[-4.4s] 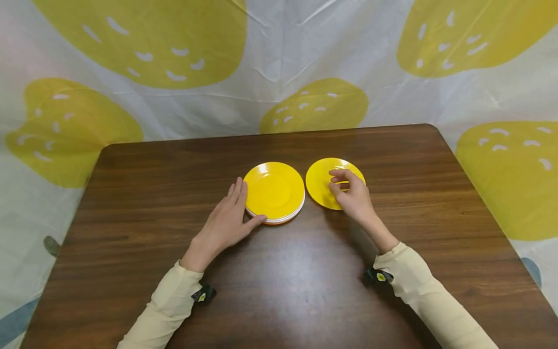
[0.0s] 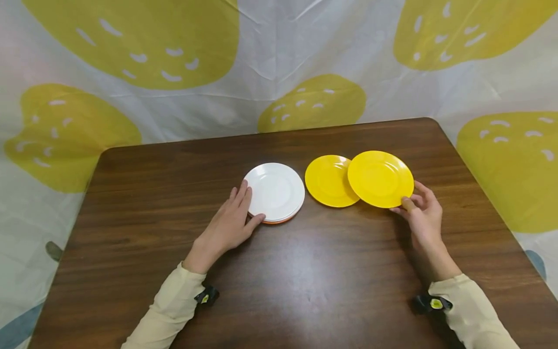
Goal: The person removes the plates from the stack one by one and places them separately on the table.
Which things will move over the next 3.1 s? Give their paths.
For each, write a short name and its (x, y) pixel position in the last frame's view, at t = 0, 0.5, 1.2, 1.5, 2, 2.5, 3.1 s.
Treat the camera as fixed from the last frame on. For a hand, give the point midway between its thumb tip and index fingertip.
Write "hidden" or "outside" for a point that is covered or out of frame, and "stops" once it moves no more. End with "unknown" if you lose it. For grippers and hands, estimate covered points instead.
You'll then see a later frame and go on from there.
yellow plate: (380, 179) (396, 178) (402, 178) stops
right hand: (401, 189) (416, 191) (420, 194) (425, 195) (408, 185) (384, 181) (350, 184)

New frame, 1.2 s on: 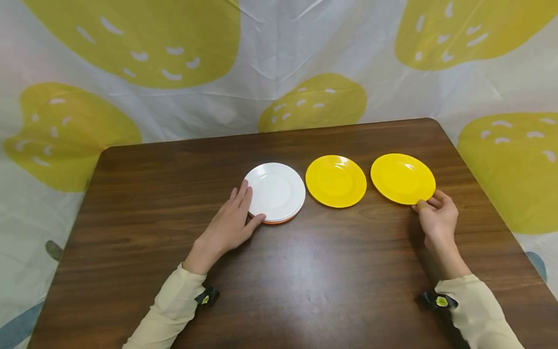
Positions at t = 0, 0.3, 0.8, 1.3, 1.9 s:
right hand: (421, 194) (426, 195) (409, 186) (385, 181) (351, 184)

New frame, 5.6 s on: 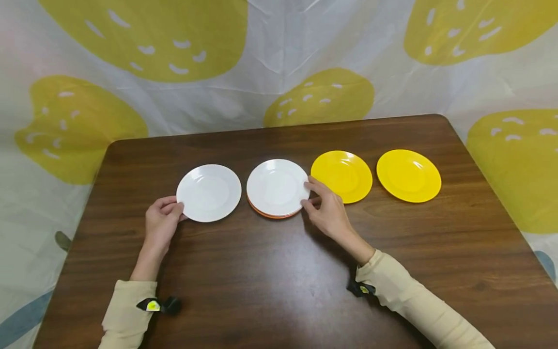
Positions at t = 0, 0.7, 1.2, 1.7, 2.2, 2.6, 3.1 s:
left hand: (190, 200) (189, 201) (185, 202) (195, 195) (214, 188) (231, 186) (249, 188)

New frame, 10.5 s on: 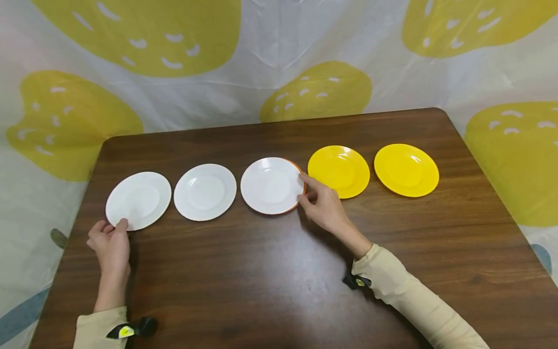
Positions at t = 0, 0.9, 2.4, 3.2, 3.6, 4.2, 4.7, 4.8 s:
white plate: (272, 185) (270, 186) (269, 187) (265, 188) (250, 190) (213, 205) (189, 219) (185, 222)
left hand: (125, 217) (174, 197) (240, 190) (243, 191) (227, 195) (191, 209) (170, 223) (166, 225)

